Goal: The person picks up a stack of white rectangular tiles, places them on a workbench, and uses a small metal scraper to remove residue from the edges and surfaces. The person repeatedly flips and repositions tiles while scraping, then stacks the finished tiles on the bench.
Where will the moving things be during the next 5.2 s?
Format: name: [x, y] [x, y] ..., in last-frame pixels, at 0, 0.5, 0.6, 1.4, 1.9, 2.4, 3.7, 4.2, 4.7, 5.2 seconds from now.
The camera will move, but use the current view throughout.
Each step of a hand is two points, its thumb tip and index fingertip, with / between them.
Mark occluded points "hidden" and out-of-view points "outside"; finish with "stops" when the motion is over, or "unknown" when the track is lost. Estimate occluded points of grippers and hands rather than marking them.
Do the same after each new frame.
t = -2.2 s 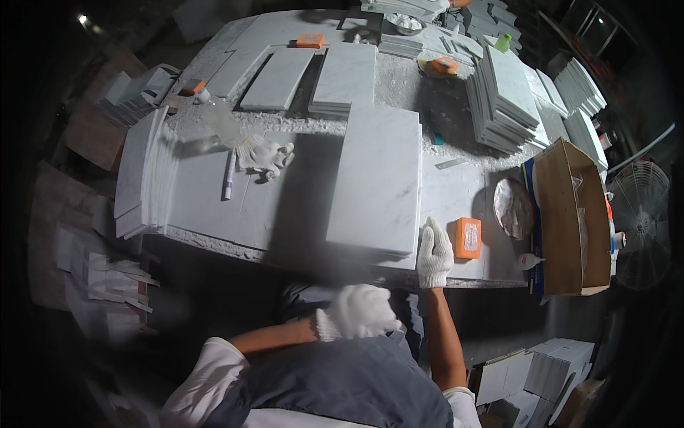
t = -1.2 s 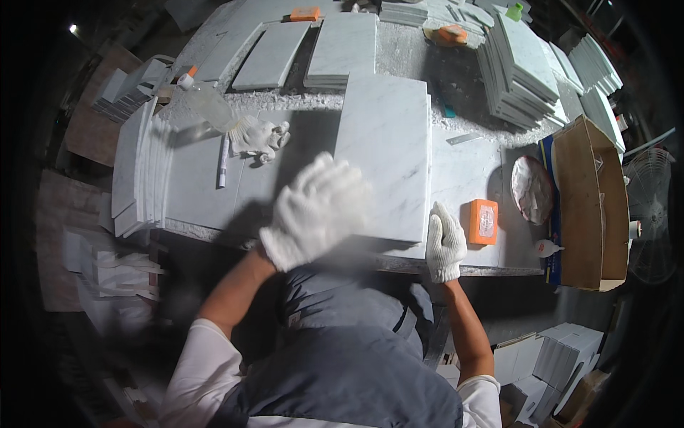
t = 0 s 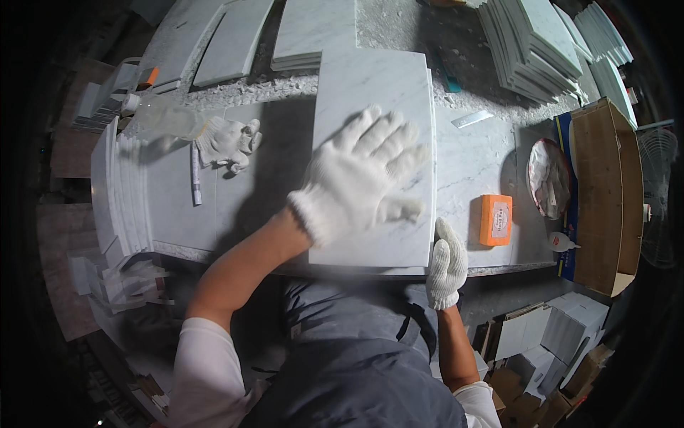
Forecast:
white marble tile: [372, 152] [372, 152] [372, 152] [372, 152] [365, 157] [356, 162] [306, 144] [209, 143] [151, 162] [176, 200]
left hand: [420, 212]/[421, 148] [374, 251]/[363, 204] [386, 235]/[382, 191] [414, 212]/[401, 174] [312, 198]/[293, 163] [316, 188]/[297, 176] [278, 255]/[261, 234] [239, 236]/[230, 218] [236, 263]/[238, 243] [159, 263]/[171, 243]
right hand: [439, 242]/[444, 223] [439, 248]/[439, 229] [440, 249]/[439, 231] [436, 253]/[435, 234] [445, 250]/[444, 224] [384, 260]/[407, 228] [384, 256]/[411, 217] [276, 407]/[249, 362] [218, 423]/[180, 403] [257, 407]/[196, 325]

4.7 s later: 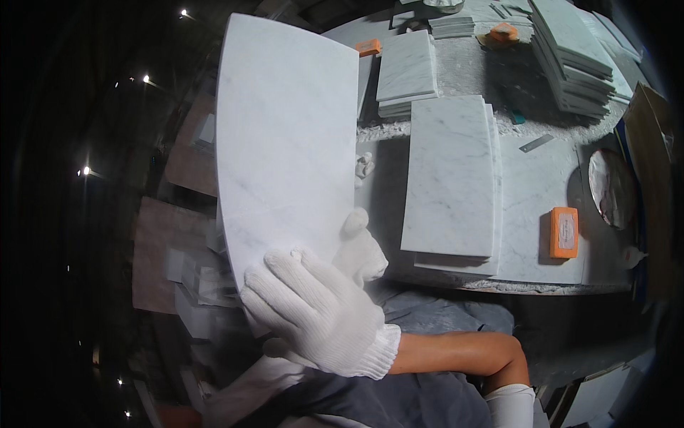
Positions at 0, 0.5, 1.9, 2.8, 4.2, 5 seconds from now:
white marble tile: [286, 166] [303, 198] [230, 192] stops
left hand: [339, 251]/[344, 241] [274, 241]/[287, 232] [289, 190]/[289, 173] [484, 245]/[494, 193] [489, 319]/[506, 290] [462, 290]/[470, 276]
right hand: [271, 325]/[256, 285] [312, 330]/[297, 252] [435, 250]/[430, 231] [503, 295]/[493, 284] [537, 258]/[550, 238] [616, 272]/[632, 284]

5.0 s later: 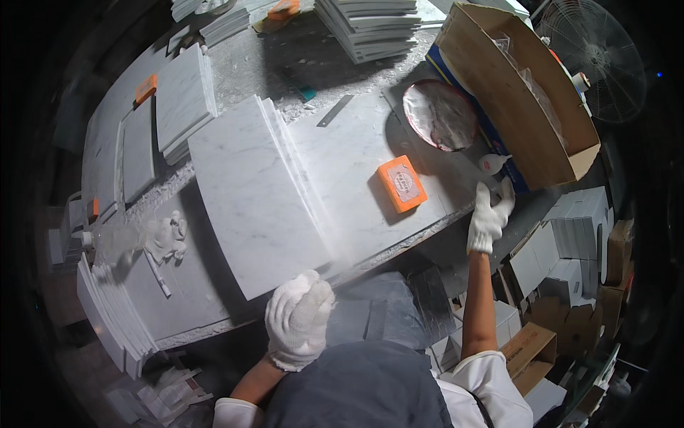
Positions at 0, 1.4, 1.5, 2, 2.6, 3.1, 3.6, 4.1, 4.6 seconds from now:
small plastic glue bottle: [493, 163] [362, 235] [352, 243] [296, 270] [203, 320] [210, 305] [214, 288] [230, 296] [226, 290]
spare white glove with yellow cuff: [164, 238] [164, 238] [164, 238] [164, 238] [164, 238] [163, 243] [170, 291] [176, 296] [187, 286]
left hand: [327, 303]/[325, 287] [343, 288]/[317, 260] [341, 289]/[308, 256] [307, 309]/[271, 256] [215, 326]/[200, 313] [214, 312]/[201, 299] [214, 304]/[197, 290] [238, 316]/[211, 291] [227, 299]/[209, 283]
right hand: [482, 183]/[506, 182] [361, 243]/[349, 219] [354, 252]/[337, 232] [296, 283]/[288, 256] [206, 257]/[196, 244] [186, 220]/[190, 215] [185, 270]/[191, 262] [195, 282]/[201, 281] [196, 266]/[203, 264]

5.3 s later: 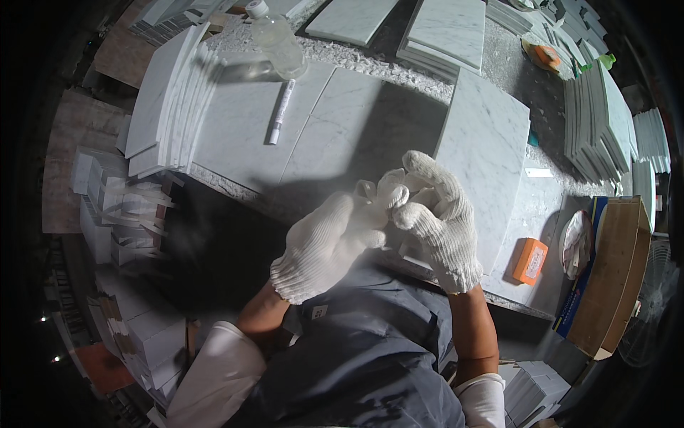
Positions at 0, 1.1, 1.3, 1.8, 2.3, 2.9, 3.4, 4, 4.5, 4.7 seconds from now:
small plastic glue bottle: [367, 218] [360, 216] [348, 207] [325, 195] [273, 192] [360, 202] [353, 210] [368, 226] [362, 197] [367, 197]
spare white glove with yellow cuff: [393, 193] [396, 198] [391, 192] [375, 181] [374, 166] [365, 169] [362, 171] [386, 177] [391, 149] [368, 153]
left hand: [373, 237]/[365, 204] [371, 236]/[362, 203] [364, 230]/[354, 193] [333, 213]/[324, 187] [294, 214]/[281, 182] [364, 224]/[367, 194] [362, 229]/[358, 202] [370, 253]/[368, 217] [373, 210]/[361, 194] [375, 210]/[361, 190]
right hand: [399, 202]/[396, 175] [415, 196]/[398, 173] [415, 191]/[406, 165] [398, 168]/[393, 150] [394, 139]/[400, 136] [381, 168]/[372, 152] [403, 159]/[389, 150] [405, 153]/[395, 147] [398, 152]/[395, 149] [399, 160]/[396, 154]

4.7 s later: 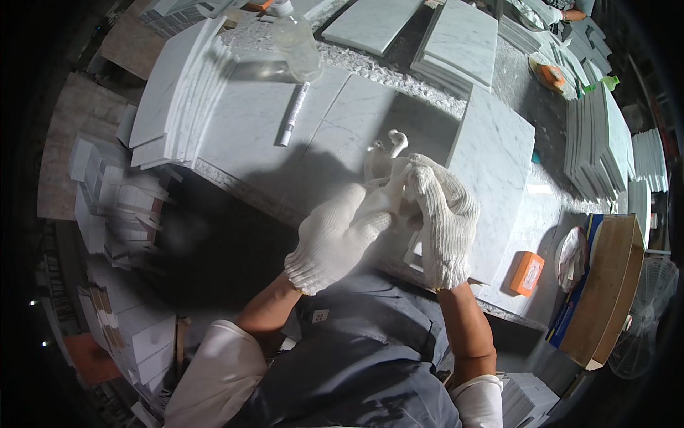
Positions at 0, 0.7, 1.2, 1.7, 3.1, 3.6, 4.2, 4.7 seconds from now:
small plastic glue bottle: [379, 204] [383, 223] [375, 226] [366, 238] hidden [360, 207] [290, 194] [420, 214]
spare white glove with yellow cuff: [388, 163] [403, 189] [388, 187] [368, 197] [367, 184] [375, 121] [347, 121] [347, 121]
left hand: [387, 218]/[374, 198] [383, 231]/[385, 197] [378, 247]/[377, 209] [364, 236]/[383, 228] [369, 224]/[374, 193] [348, 219]/[357, 190] [305, 213]/[314, 186] [414, 233]/[415, 203]
right hand: [415, 171]/[410, 164] [425, 208]/[407, 207] [408, 228]/[391, 190] [401, 226]/[386, 213] [422, 185]/[403, 179] [391, 94]/[393, 71] [442, 207]/[434, 174] [533, 296]/[540, 278]

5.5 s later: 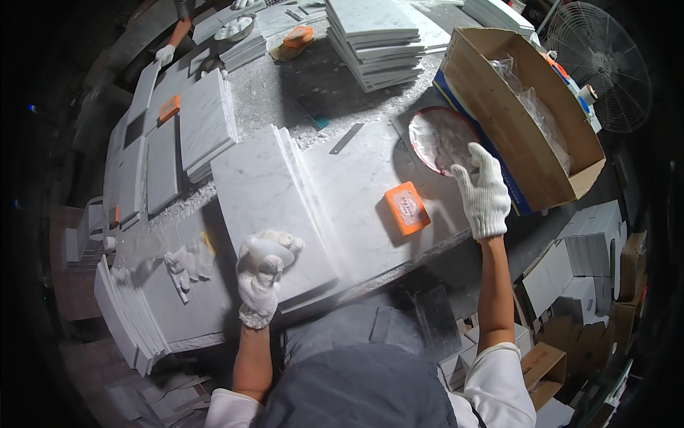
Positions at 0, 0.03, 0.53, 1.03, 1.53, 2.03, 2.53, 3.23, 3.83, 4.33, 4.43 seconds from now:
small plastic glue bottle: [269, 253] [268, 252] [267, 258] [268, 258] [268, 257] [268, 257] [269, 243] [253, 241] [257, 237] [225, 192] [228, 189]
small metal scraper: hidden hidden hidden [472, 145] [468, 139] [469, 137] [375, 134] [272, 149] [309, 125] [310, 133] [301, 131]
left hand: [269, 264]/[257, 235] [268, 263]/[256, 235] [269, 267]/[261, 240] [270, 269]/[261, 239] [268, 268]/[265, 240] [272, 270]/[263, 241] [281, 250]/[274, 234] [251, 244]/[250, 228] [255, 249]/[259, 227] [237, 193]/[229, 185] [242, 188]/[236, 186]
right hand: [458, 171]/[476, 150] [455, 166]/[474, 144] [476, 131]/[479, 120] [486, 140]/[486, 136] [480, 142]/[480, 140] [485, 143]/[483, 142] [396, 137]/[392, 129] [285, 147]/[287, 141] [321, 142]/[318, 132] [316, 170]/[315, 163] [315, 156]/[311, 150]

